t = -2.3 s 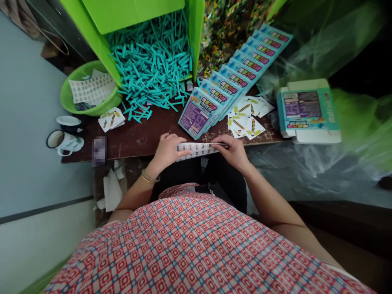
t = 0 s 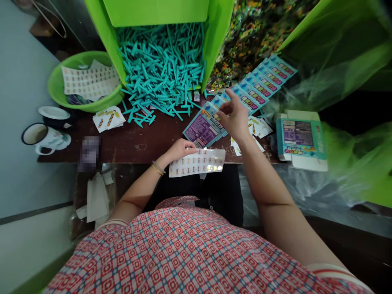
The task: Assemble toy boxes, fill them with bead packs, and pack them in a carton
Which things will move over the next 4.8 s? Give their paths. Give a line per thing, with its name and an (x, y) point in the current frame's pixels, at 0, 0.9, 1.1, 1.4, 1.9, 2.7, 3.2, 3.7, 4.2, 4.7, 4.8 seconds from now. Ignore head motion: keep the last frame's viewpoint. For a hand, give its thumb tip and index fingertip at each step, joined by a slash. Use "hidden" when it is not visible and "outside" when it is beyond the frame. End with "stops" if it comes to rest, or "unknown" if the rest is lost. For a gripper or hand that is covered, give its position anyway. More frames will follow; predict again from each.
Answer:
white sticker sheet: (197, 163) (198, 159) (205, 155) (205, 156) (212, 158) (216, 164) (214, 156) (214, 156) (221, 158) (219, 160) (218, 158)
left hand: (197, 150)/(196, 153) (201, 148)/(200, 149) (197, 148)/(192, 146) (198, 143)/(190, 142) (201, 142)/(194, 141) (205, 144)/(199, 144) (203, 142)/(199, 143) (206, 142)/(204, 136) (212, 143)/(208, 147) (210, 145)/(207, 149) (211, 146)/(207, 150)
right hand: (214, 110)/(222, 90) (212, 138)/(214, 126) (212, 150)/(212, 147) (221, 158)/(218, 157) (225, 151)/(223, 134) (239, 97)/(249, 79) (250, 92)/(250, 93) (218, 145)/(214, 144) (235, 156)/(233, 154) (232, 150)/(229, 149) (227, 149)/(225, 148)

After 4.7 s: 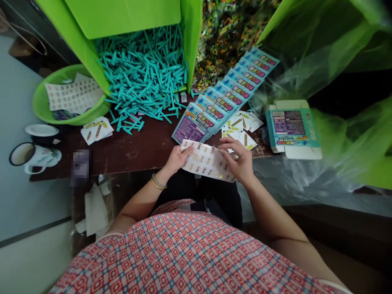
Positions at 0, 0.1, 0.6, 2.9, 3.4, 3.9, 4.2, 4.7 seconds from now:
white sticker sheet: (207, 161) (206, 159) (208, 163) (201, 152) (202, 152) (204, 164) (204, 164) (204, 153)
left hand: (196, 147)/(195, 151) (197, 148)/(196, 151) (197, 144)/(195, 148) (190, 137)/(190, 146) (191, 139)/(195, 138) (194, 141)/(191, 152) (194, 143)/(186, 155) (191, 138)/(183, 150)
right hand: (218, 150)/(216, 149) (215, 149)/(213, 148) (209, 154)/(209, 138) (253, 67)/(258, 62) (221, 102)/(220, 94) (198, 145)/(198, 146) (201, 144)/(200, 137) (258, 60)/(280, 36)

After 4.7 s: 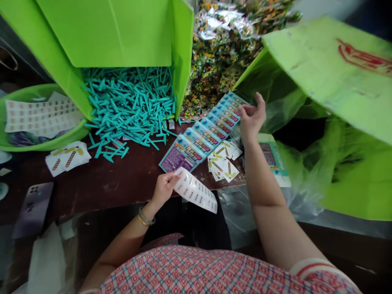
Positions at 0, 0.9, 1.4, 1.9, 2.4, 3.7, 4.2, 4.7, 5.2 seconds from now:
white sticker sheet: (195, 190) (183, 183) (182, 182) (183, 191) (182, 192) (182, 194) (180, 196) (182, 195) (148, 192)
left hand: (182, 174)/(172, 185) (163, 166)/(162, 177) (155, 175)/(155, 183) (163, 188)/(157, 193) (170, 184)/(165, 178) (193, 189)/(188, 193) (191, 187)/(185, 193) (194, 189)/(187, 193) (156, 181)/(153, 189)
right hand: (237, 108)/(251, 93) (239, 101)/(246, 96) (211, 180)/(208, 171) (207, 190)/(206, 183) (199, 192)/(199, 193) (206, 186)/(207, 186) (214, 193)/(210, 190) (223, 185)/(221, 164) (249, 101)/(258, 90)

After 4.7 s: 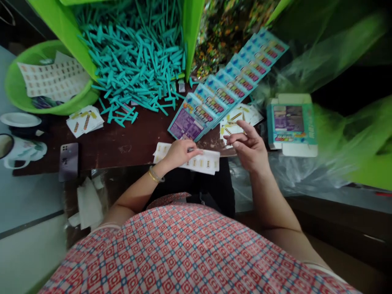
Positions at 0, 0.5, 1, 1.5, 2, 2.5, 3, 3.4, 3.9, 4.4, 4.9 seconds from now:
white sticker sheet: (189, 158) (156, 157) (146, 147) (159, 147) (140, 141) (125, 128) stops
row of teal toy boxes: (228, 87) (228, 87) (228, 87) (228, 87) (228, 87) (218, 95) (218, 90) (229, 80) (237, 75) (229, 79) (222, 86)
left hand: (201, 152)/(194, 156) (163, 143)/(160, 150) (152, 130)/(150, 137) (165, 132)/(162, 138) (151, 127)/(148, 129) (184, 139)/(183, 144) (199, 137)/(197, 137) (211, 126)/(208, 125) (211, 127)/(206, 128) (210, 127)/(206, 127) (179, 105)/(196, 114)
right hand: (231, 144)/(233, 124) (284, 42)/(301, 22) (274, 40)/(285, 14) (188, 129)/(190, 132) (190, 122)/(194, 96) (291, 30)/(284, 38) (269, 47)/(257, 55) (283, 29)/(272, 40) (211, 119)/(204, 99) (272, 38)/(265, 43) (262, 25)/(262, 40)

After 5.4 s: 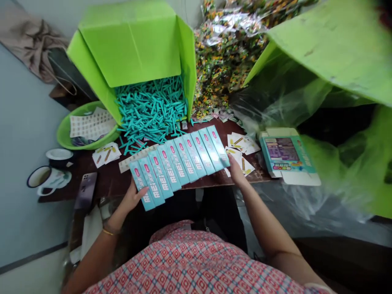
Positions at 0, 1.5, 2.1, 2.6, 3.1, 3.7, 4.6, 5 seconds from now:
white sticker sheet: (134, 158) (134, 158) (134, 158) (146, 161) (160, 182) (181, 187) (186, 185) (187, 182)
row of teal toy boxes: (180, 164) (210, 129) (218, 126) stops
left hand: (150, 184)/(143, 171) (192, 157)/(178, 140) (179, 162)/(168, 148) (134, 166)/(132, 166) (145, 179)/(142, 179) (185, 182)/(178, 184) (188, 179)/(183, 180) (190, 178)/(184, 179)
right hand: (225, 154)/(213, 155) (248, 99)/(240, 104) (251, 109)/(247, 106) (225, 148)/(220, 138) (168, 175)/(171, 177) (197, 182)/(198, 183) (203, 136)/(210, 116) (214, 128)/(215, 131)

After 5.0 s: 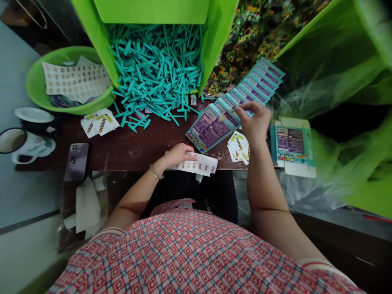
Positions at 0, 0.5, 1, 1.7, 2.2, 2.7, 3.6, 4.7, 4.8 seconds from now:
white sticker sheet: (193, 164) (189, 160) (192, 166) (193, 167) (194, 170) (193, 167) (194, 162) (202, 161) (202, 161)
left hand: (198, 160)/(190, 160) (195, 156)/(192, 153) (192, 158)/(189, 159) (192, 158)/(189, 158) (196, 160)/(193, 160) (194, 155)/(192, 157) (199, 152)/(196, 155) (195, 154)/(192, 158) (194, 154)/(191, 158)
right hand: (236, 107)/(235, 110) (200, 156)/(200, 157) (206, 164)/(203, 165) (204, 166)/(200, 164) (202, 160)/(207, 134) (203, 157)/(198, 141) (204, 152)/(205, 134) unknown

